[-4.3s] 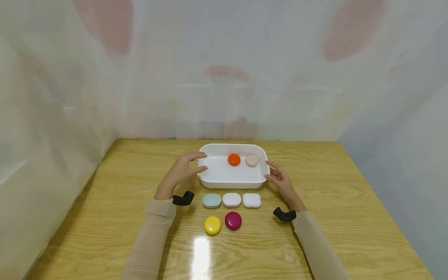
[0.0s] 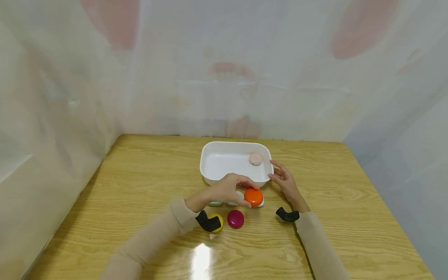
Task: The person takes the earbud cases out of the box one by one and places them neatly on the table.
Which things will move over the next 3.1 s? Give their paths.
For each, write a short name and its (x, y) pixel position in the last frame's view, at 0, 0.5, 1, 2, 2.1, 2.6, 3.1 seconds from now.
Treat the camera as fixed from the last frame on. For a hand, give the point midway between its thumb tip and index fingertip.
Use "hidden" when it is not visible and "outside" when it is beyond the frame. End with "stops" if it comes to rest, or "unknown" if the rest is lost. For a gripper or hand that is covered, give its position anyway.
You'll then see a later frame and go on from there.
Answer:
round orange earbud case: (253, 198) (256, 215) (256, 222) stops
left hand: (254, 199) (258, 218) (258, 226) (256, 224) (256, 222) (257, 203) (256, 178)

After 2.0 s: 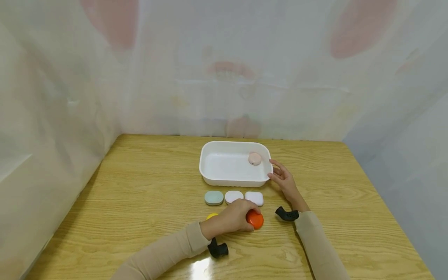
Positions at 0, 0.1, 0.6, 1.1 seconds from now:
left hand: (256, 223) (256, 222) (256, 202) (255, 177)

